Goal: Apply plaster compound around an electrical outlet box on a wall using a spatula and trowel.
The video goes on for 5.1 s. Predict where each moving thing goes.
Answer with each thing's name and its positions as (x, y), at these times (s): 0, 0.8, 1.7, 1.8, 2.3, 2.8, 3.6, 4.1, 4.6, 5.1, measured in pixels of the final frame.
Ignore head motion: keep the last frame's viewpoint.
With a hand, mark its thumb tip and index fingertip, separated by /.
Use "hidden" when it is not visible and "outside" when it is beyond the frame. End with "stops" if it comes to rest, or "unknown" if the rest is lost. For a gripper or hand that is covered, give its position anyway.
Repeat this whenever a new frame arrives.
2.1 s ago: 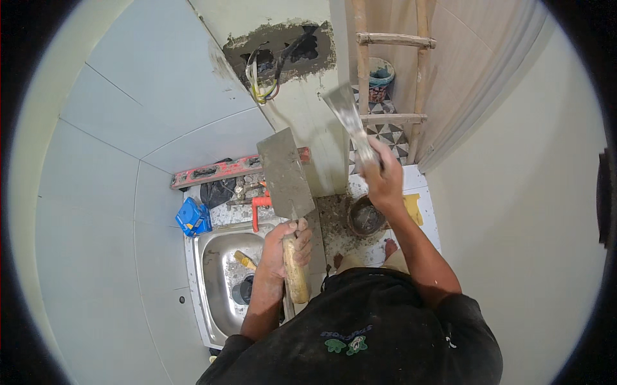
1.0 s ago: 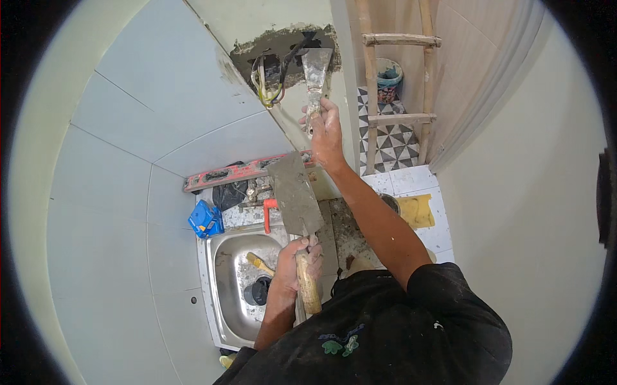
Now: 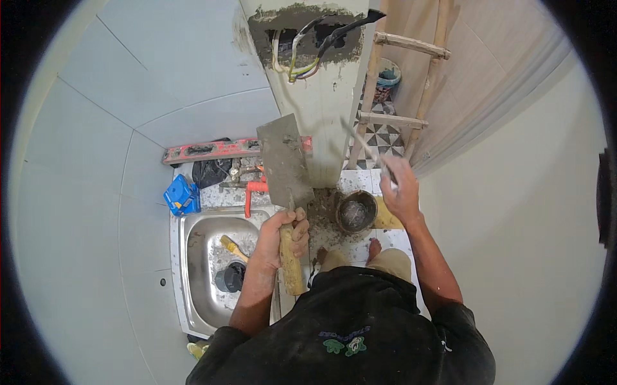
wooden-handled rectangular trowel: (287, 186) (287, 202) (290, 204) (290, 206) (309, 195) (295, 189) (298, 204) (299, 201) (308, 195) (294, 200)
metal putty knife: (369, 152) (357, 59) (359, 53) (362, 50) (356, 141) (377, 89) (368, 60) (368, 63) (351, 184) (340, 99)
left hand: (291, 213)/(298, 218) (291, 228)/(298, 232) (295, 228)/(302, 235) (296, 229)/(300, 235) (313, 219)/(319, 225) (302, 215)/(311, 220) (308, 231)/(310, 237) (308, 228)/(310, 234) (308, 219)/(316, 226) (297, 225)/(303, 233)
right hand: (386, 176)/(381, 158) (377, 82)/(374, 64) (380, 69)/(375, 48) (387, 63)/(379, 44) (392, 155)/(376, 138) (396, 115)/(390, 90) (382, 78)/(376, 57) (382, 83)/(380, 68) (376, 200)/(368, 183) (343, 134)/(345, 118)

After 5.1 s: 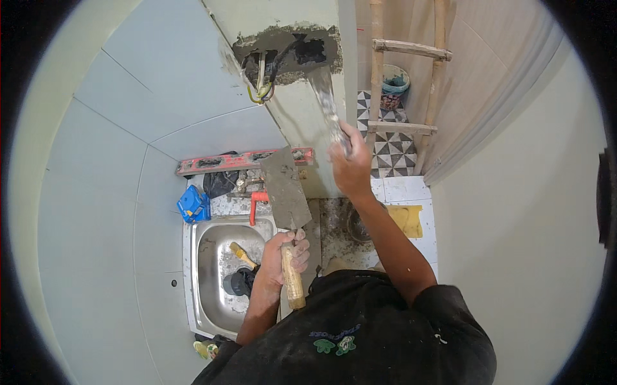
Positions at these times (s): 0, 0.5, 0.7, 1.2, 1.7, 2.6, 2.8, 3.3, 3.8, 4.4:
wooden-handled rectangular trowel: (288, 209) (282, 220) (279, 220) (275, 219) stops
metal putty knife: (330, 111) (307, 99) (301, 94) (300, 78) (299, 75) (295, 68) (297, 67) (304, 67) (296, 67) (293, 65)
left hand: (291, 232)/(297, 239) (290, 243)/(296, 249) (287, 245)/(293, 250) (283, 243)/(285, 251) (278, 242)/(279, 250) stops
right hand: (334, 144)/(336, 129) (319, 127)/(322, 111) (315, 115)/(317, 105) (325, 82)/(320, 85) (317, 74)/(315, 73) (317, 66)/(316, 73) (317, 66)/(318, 71) (324, 75)/(327, 71) (310, 71)/(318, 62) (316, 70)/(317, 57)

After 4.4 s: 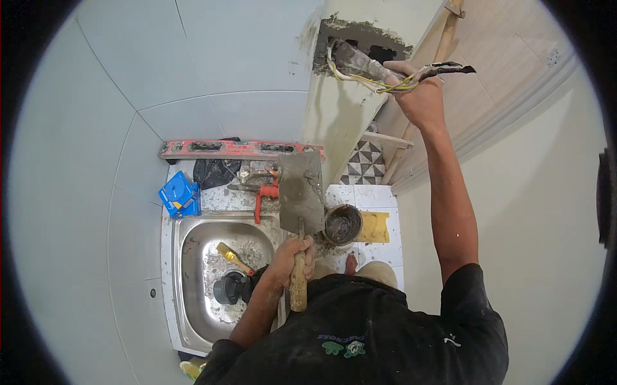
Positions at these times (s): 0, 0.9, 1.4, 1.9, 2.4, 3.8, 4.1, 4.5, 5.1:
wooden-handled rectangular trowel: (301, 213) (301, 212) (334, 204) (312, 206) (291, 209) (293, 208) (291, 207) (297, 205) (292, 189)
metal putty knife: (367, 65) (380, 76) (369, 192) (379, 121) (352, 81) (350, 79) (347, 78) (368, 122) (383, 121)
left hand: (306, 239)/(308, 249) (308, 238)/(310, 246) (333, 227)/(340, 234) (315, 233)/(321, 238) (294, 236)/(302, 240) (296, 236)/(303, 240) (295, 234)/(302, 240) (302, 230)/(308, 235) (295, 220)/(302, 225)
right hand: (392, 78)/(391, 66) (410, 95)/(409, 81) (387, 224)/(387, 210) (376, 147)/(389, 129) (348, 113)/(362, 91) (353, 103)/(360, 90) (349, 100)/(357, 90) (369, 146)/(374, 132) (384, 148)/(392, 137)

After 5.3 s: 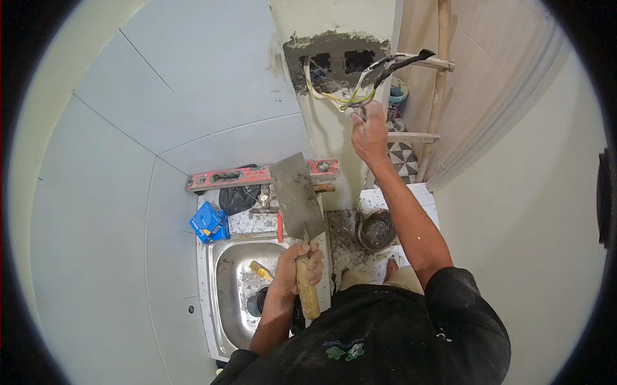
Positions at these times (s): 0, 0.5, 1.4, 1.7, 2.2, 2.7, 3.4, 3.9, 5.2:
wooden-handled rectangular trowel: (301, 218) (297, 222) (301, 224) (296, 224) (290, 227) (294, 227) (295, 223) (292, 216) (295, 225)
metal putty knife: (361, 103) (363, 104) (315, 108) (311, 106) (316, 97) (318, 103) (321, 125) (354, 198) (311, 116)
left hand: (305, 244)/(314, 248) (303, 248)/(310, 252) (306, 247)/(315, 252) (302, 249)/(310, 252) (296, 252)/(304, 256) (299, 252)/(307, 256) (301, 249)/(308, 253) (296, 243)/(305, 247) (301, 251)/(309, 254)
right hand: (357, 116)/(358, 100) (365, 118)/(367, 103) (310, 150)/(326, 120) (304, 145)/(328, 112) (315, 134)/(331, 106) (315, 142)/(333, 113) (333, 164)/(342, 135) (378, 213)/(368, 195) (309, 139)/(310, 125)

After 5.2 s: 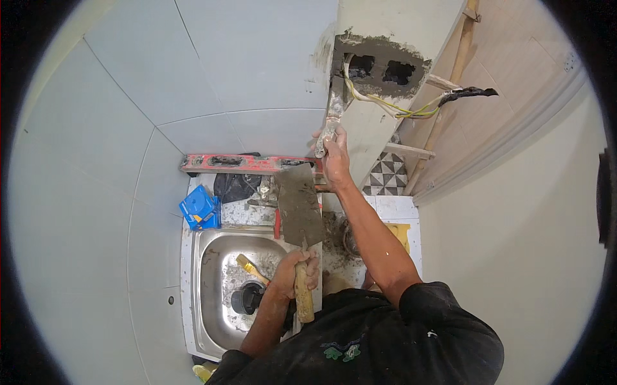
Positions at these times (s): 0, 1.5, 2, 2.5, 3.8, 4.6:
metal putty knife: (333, 116) (379, 75) (376, 68) (381, 56) (391, 61) (407, 165)
right hand: (327, 138)/(328, 124) (415, 87)/(405, 70) (414, 79)/(402, 62) (417, 68)/(405, 51) (426, 75)/(419, 56) (414, 188)/(415, 180)

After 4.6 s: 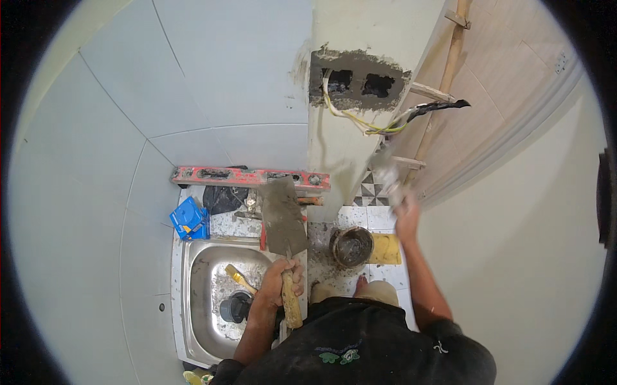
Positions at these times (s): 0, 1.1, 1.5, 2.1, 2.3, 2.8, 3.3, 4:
wooden-handled rectangular trowel: (286, 235) (264, 236) (263, 240) (263, 240) (262, 241) (264, 240) (268, 238) (269, 237)
metal putty knife: (389, 176) (311, 145) (319, 108) (309, 142) (309, 129) (311, 119) (315, 112) (316, 105)
left hand: (291, 260)/(295, 265) (269, 263)/(275, 265) (270, 265)/(278, 268) (269, 263)/(276, 266) (269, 264)/(277, 267) (271, 265)/(278, 267) stops
right hand: (396, 199)/(397, 191) (319, 174)/(316, 163) (322, 128)/(328, 116) (307, 167)/(311, 152) (301, 152)/(313, 139) (305, 133)/(299, 140) (311, 123)/(301, 130) (313, 114)/(301, 117)

